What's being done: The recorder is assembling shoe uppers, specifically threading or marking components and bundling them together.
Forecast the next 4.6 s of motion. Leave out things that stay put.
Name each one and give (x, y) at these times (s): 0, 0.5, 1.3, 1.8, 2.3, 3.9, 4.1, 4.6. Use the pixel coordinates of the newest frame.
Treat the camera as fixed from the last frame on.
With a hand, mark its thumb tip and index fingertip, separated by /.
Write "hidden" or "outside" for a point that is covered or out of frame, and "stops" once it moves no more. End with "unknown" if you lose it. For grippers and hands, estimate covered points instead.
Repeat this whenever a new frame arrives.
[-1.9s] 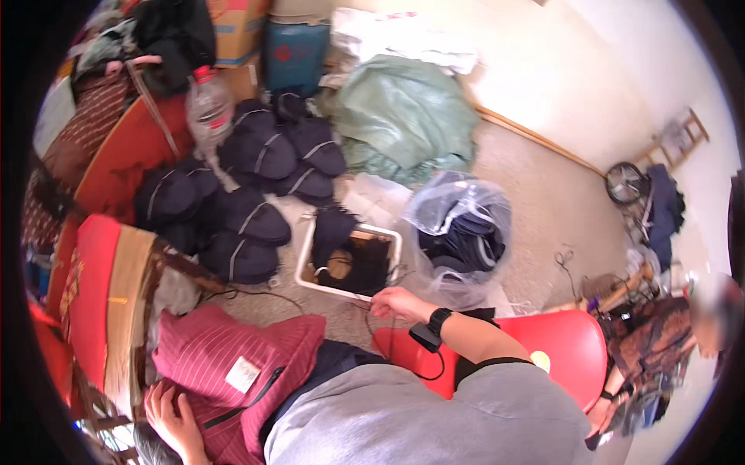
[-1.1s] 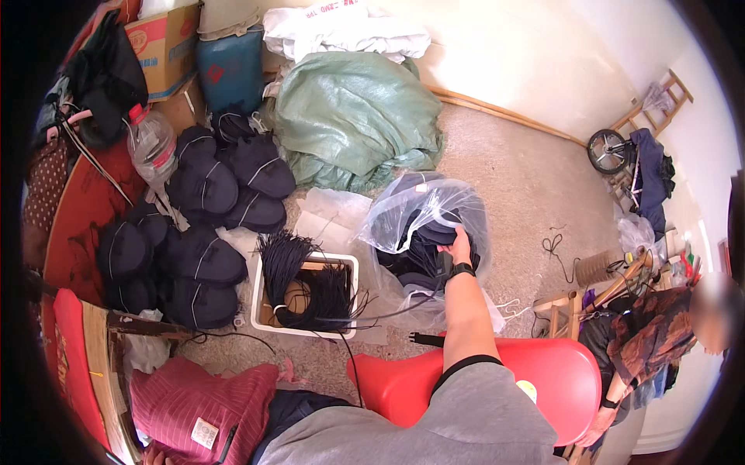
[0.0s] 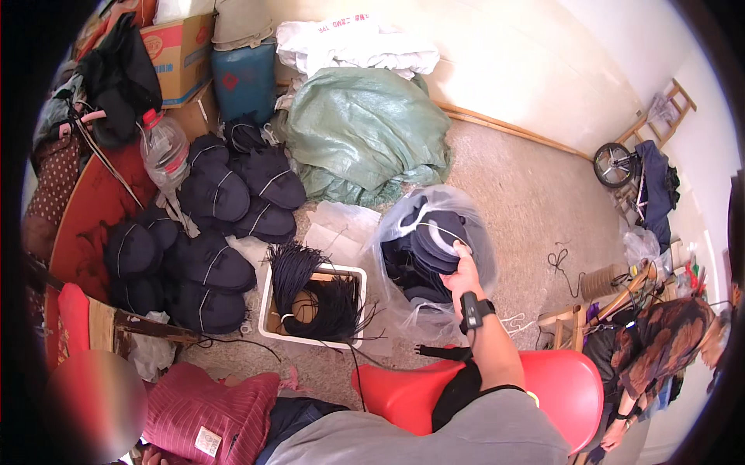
bundle of navy shoe uppers: (438, 239) (206, 375) outside outside hidden outside outside outside
beige rubber band: (442, 230) (242, 344) (210, 427) (200, 425) hidden hidden (193, 351) (176, 429)
left hand: (162, 459)/(157, 453) (153, 440)/(160, 419) outside/(200, 455) outside/(201, 458) outside outside outside (186, 445)/(169, 433)
right hand: (454, 239)/(454, 238) (265, 352)/(252, 327) (199, 431)/(184, 416) (163, 388)/(167, 394) (155, 301)/(181, 309) (187, 301)/(207, 313) (176, 341)/(189, 348) (152, 411)/(166, 424)

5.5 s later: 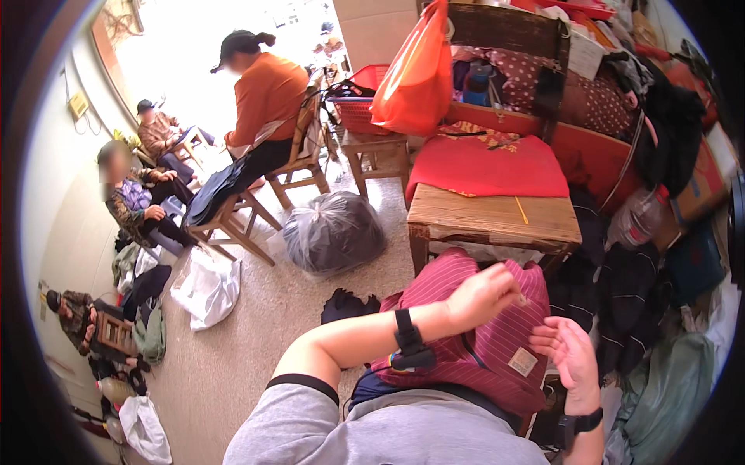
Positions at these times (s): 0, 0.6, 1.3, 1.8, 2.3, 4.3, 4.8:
clear plastic bag: (620, 449) (620, 449) outside stops
loose stack of navy shoe uppers: hidden hidden outside outside outside outside (624, 459)
left hand: (515, 297)/(511, 292) (422, 188)/(423, 182) (416, 170)/(411, 164) (416, 171)/(415, 160) (423, 185)/(417, 173) unknown
right hand: (564, 323)/(550, 323) (587, 438)/(580, 438) outside outside outside outside outside

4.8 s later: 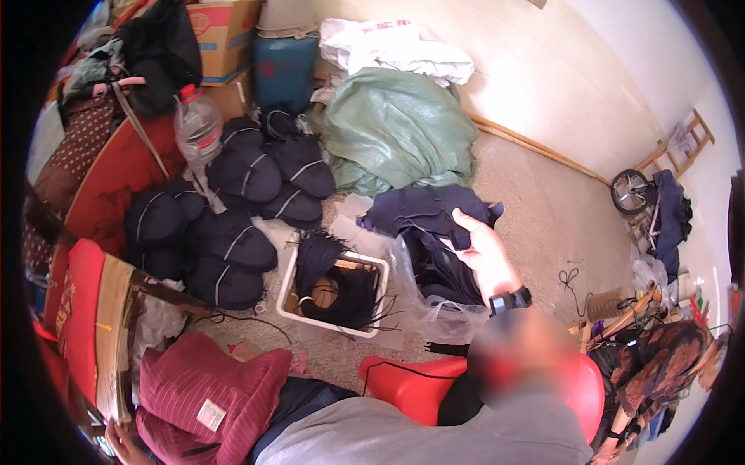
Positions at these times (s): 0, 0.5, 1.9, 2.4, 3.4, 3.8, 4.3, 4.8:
clear plastic bag: (440, 279) hidden (441, 263) (449, 252) (442, 263) stops
loose stack of navy shoe uppers: (426, 214) (209, 358) (180, 399) (178, 394) (173, 381) (179, 394) stops
small stack of navy shoe uppers: hidden hidden hidden (453, 236) (443, 242) (447, 242) (448, 245) (429, 260)
left hand: (120, 426)/(114, 420) (134, 413)/(170, 370) (186, 444)/(176, 431) (184, 441)/(171, 426) (183, 430)/(165, 411) (206, 457)/(184, 440) (215, 464)/(192, 446) (199, 444)/(179, 420)
right hand: (452, 211)/(448, 208) (247, 338)/(211, 296) (462, 219)/(469, 214) (473, 189)/(469, 180) (460, 222)/(451, 235) (458, 223)/(450, 233) (453, 230)/(447, 235) (437, 258)/(438, 263)

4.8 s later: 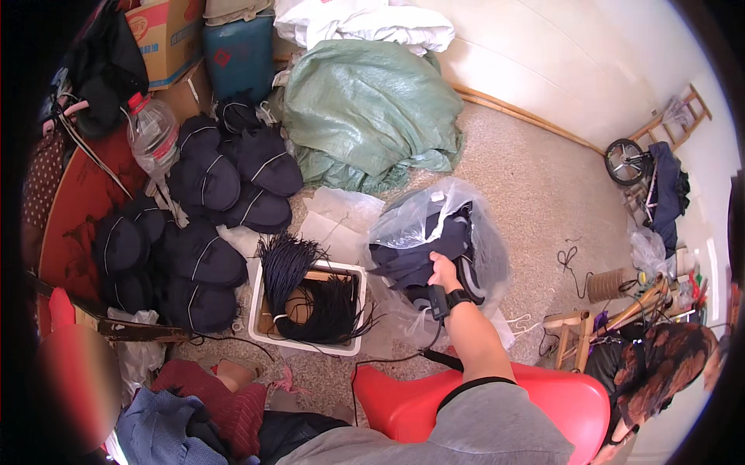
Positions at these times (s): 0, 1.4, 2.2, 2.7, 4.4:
loose stack of navy shoe uppers: (166, 430) (225, 453) outside (123, 439) (165, 449)
small stack of navy shoe uppers: (421, 253) (176, 445) hidden (190, 460) outside
left hand: outside/(177, 448) outside/(161, 451) outside outside outside
right hand: (430, 251)/(432, 255) (158, 425)/(158, 419) unknown

